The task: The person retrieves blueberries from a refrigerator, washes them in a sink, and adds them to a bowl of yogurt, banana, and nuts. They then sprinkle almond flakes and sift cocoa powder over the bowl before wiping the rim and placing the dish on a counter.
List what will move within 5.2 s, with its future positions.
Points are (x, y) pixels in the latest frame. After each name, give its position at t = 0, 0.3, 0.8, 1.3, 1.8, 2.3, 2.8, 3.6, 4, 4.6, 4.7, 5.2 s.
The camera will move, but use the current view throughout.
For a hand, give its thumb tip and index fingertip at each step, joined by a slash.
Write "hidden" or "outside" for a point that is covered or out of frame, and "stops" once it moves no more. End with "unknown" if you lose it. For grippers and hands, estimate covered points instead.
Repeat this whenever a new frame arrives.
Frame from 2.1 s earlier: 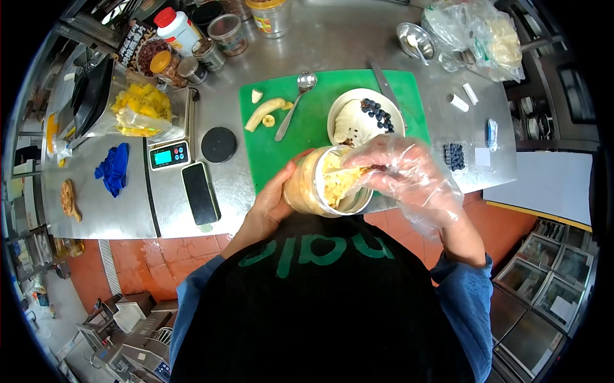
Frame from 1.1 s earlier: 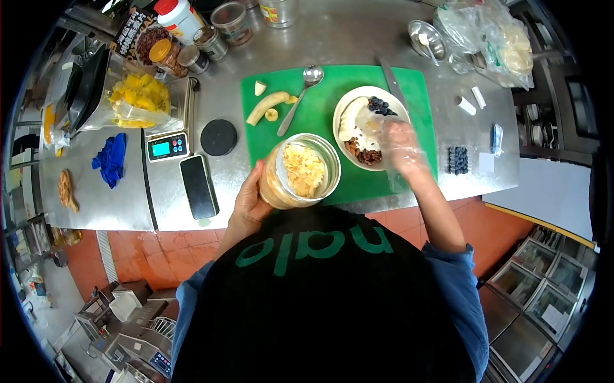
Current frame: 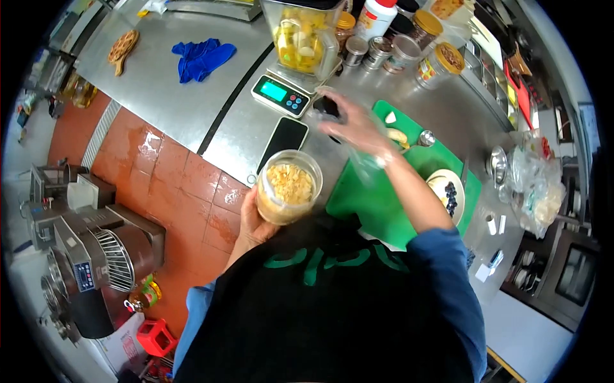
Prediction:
clear jar of almond flakes: (288, 188) (306, 180) (324, 143) (364, 137) outside outside hidden hidden hidden hidden hidden hidden
black round jar lid: (329, 112) (329, 164) (357, 148) (393, 145) (476, 8) outside hidden hidden hidden hidden hidden hidden
left hand: (253, 183)/(280, 173) (284, 159)/(309, 159) (291, 120)/(307, 113) (333, 114)/(351, 117) (387, 116)/(398, 117) (347, 120)/(357, 124) (384, 104)/(384, 105) (202, 323)/(206, 322) (266, 287)/(265, 288) (430, 236)/(426, 233) (429, 233)/(425, 231) (418, 241)/(414, 239)
right hand: (316, 136)/(320, 95) (323, 199)/(310, 137) (413, 171)/(392, 176) (377, 164)/(393, 101) outside (371, 1)/outside (456, 126)/(412, 107) (423, 238)/(396, 237) (447, 296)/(430, 288) unknown

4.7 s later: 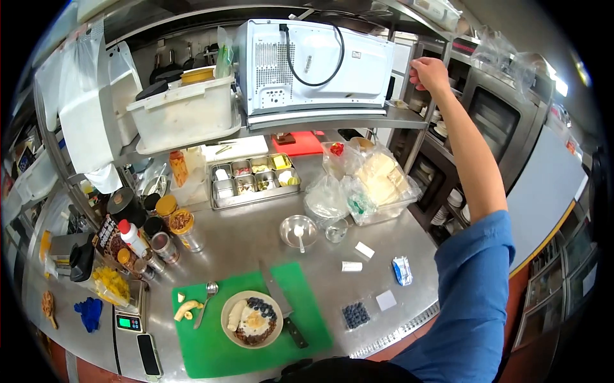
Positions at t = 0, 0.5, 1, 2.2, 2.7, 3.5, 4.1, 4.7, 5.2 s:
bowl of yogurt with fruit and nuts: (251, 320) (251, 320) (251, 320) (251, 320) (251, 320) (251, 320) (280, 322) (352, 324) (353, 319)
metal sieve with cocoa powder: hidden hidden hidden (429, 269) (430, 267) (430, 267) (438, 270) (438, 281) (390, 305)
dark brown oval dish: hidden (361, 20) hidden (427, 276) stops
clear plastic blueberry box: (356, 315) (356, 315) (356, 315) (355, 325) (352, 310) (365, 283) stops
left hand: (256, 341)/(255, 341) (260, 350)/(259, 351) (278, 361)/(280, 357) (362, 338)/(370, 319) (355, 336)/(352, 309) (270, 345)/(258, 342) (279, 349)/(265, 337) (342, 347)/(330, 333) (334, 335)/(330, 333)
right hand: (410, 61)/(409, 62) (355, 25)/(369, 20) (480, 86)/(479, 78) (427, 300)/(436, 294) (419, 318)/(428, 309) (436, 294)/(440, 288) (444, 300)/(450, 292) (448, 311)/(452, 302) (410, 336)/(413, 323)

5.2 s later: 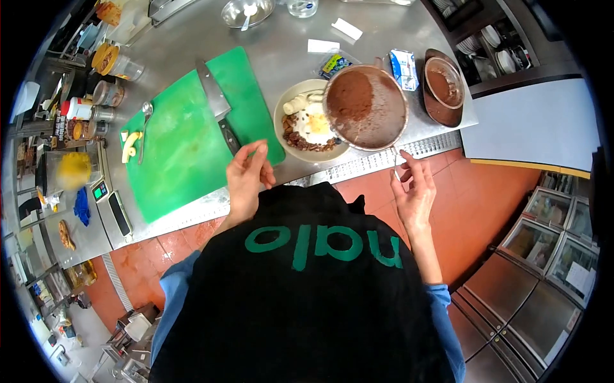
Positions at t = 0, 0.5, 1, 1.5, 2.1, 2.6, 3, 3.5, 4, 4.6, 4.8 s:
metal sieve with cocoa powder: (366, 107) (325, 101) (310, 104) (318, 105) (348, 101) (314, 108) (296, 114) (345, 92) (331, 98) (425, 78) (456, 80)
left hand: (266, 147)/(267, 142) (226, 109)/(245, 102) (223, 94)/(245, 86) (243, 78)/(260, 74) (273, 62)/(292, 69) (248, 70)/(269, 72) (229, 81)/(259, 86) (239, 61)/(258, 58) (254, 52)/(287, 60) (219, 91)/(233, 93) (207, 132)/(204, 128)
right hand: (397, 174)/(405, 153) (368, 167)/(369, 141) (344, 169)/(347, 143) (345, 170)/(350, 145) (366, 168)/(374, 145) (348, 171)/(351, 146) (334, 176)/(333, 150) (367, 167)/(374, 143) (361, 169)/(366, 146) (425, 141)/(435, 127) (451, 117)/(461, 113)

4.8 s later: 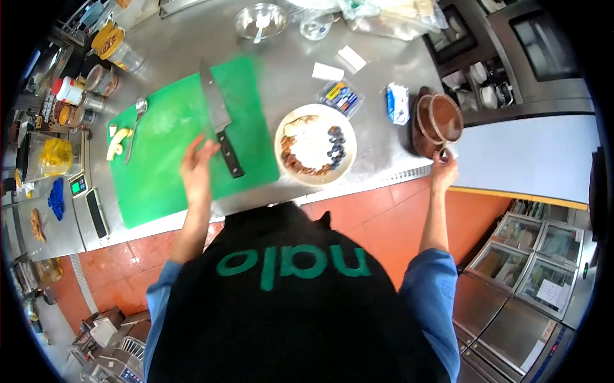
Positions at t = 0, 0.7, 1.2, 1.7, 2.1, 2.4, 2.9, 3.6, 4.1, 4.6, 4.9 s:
bowl of yogurt with fruit and nuts: (316, 145) (316, 145) (316, 145) (316, 145) (316, 145) (319, 148) (317, 148) (324, 146) (314, 148) (317, 153) (310, 161)
white paper towel: hidden hidden (38, 131) (185, 137) (315, 95) (310, 103) (304, 116) (252, 161) (315, 78) (296, 116) (335, 123)
left hand: (208, 142)/(204, 137) (121, 177)/(120, 167) (67, 217)/(72, 205) (188, 136)/(190, 125) (298, 93)/(307, 90) (310, 96)/(311, 95) (296, 115)/(291, 113) (245, 158)/(240, 152) (284, 180)/(274, 164) (294, 180)/(282, 156) (284, 190)/(273, 165)
right hand: (435, 152)/(445, 148) (152, 27)/(166, 13) (64, 123)/(69, 126) (261, 175)/(266, 165) (370, 178)/(369, 177) (353, 173)/(344, 172) (346, 170)/(336, 172) (331, 186)/(339, 165) (320, 89)/(310, 81) (295, 112)/(291, 118) (324, 114)/(318, 117)

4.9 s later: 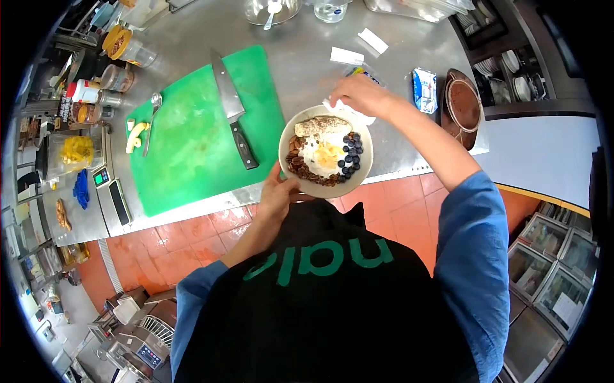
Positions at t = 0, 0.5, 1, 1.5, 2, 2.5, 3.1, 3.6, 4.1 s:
bowl of yogurt with fruit and nuts: (325, 151) (297, 168) (219, 241) (239, 318) (272, 362) (354, 341) (417, 301) (394, 244) (514, 79)
white paper towel: (350, 111) (365, 168) (289, 88) (298, 151) (234, 312) (248, 317) (248, 317) (248, 317) hidden
white paper order slip: (373, 40) (373, 40) (373, 40) (373, 40) (373, 40) (373, 40) (373, 40) (314, 26) (502, 26)
left hand: (298, 181)/(289, 155) (271, 199)/(264, 170) (233, 280)/(214, 262) (264, 337)/(248, 328) (291, 366)/(278, 362) (353, 348)/(336, 342) (407, 323)/(388, 312) (407, 284)/(371, 281) (513, 121)/(493, 103)
right hand: (339, 101)/(333, 104) (370, 150)/(359, 151) (298, 92)/(290, 89) (306, 157)/(304, 155) (240, 306)/(231, 304) (371, 307)/(359, 309) (429, 140)/(414, 132) (313, 23)/(310, 25) (521, 31)/(512, 20)

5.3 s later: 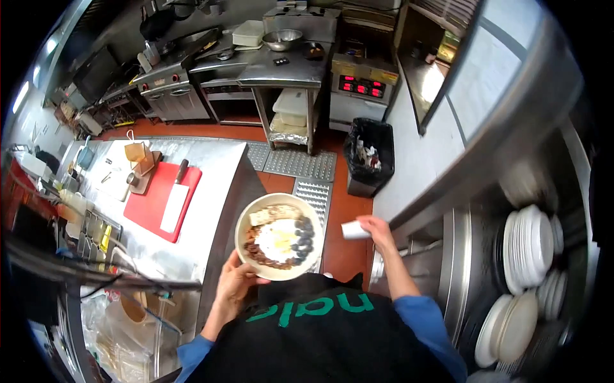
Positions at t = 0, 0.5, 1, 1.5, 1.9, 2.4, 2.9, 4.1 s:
bowl of yogurt with fruit and nuts: (279, 237) (281, 152) (386, 92) (420, 106) (423, 108) (423, 109) (423, 109) hidden
white paper order slip: (355, 230) (367, 141) (417, 114) (422, 130) (423, 125) (423, 125) (423, 125) hidden
left hand: (254, 269)/(251, 245) (257, 169)/(261, 157) (369, 96)/(371, 93) (409, 104)/(410, 104) (413, 109)/(413, 106) (391, 116)/(393, 118) (369, 135)/(369, 138) (285, 339)/(285, 338)
right hand: (361, 226)/(358, 221) (373, 136)/(374, 132) (420, 116)/(423, 114) (426, 130)/(431, 130) (423, 122)/(435, 124) (424, 137)/(440, 139) (416, 137)/(433, 139) unknown

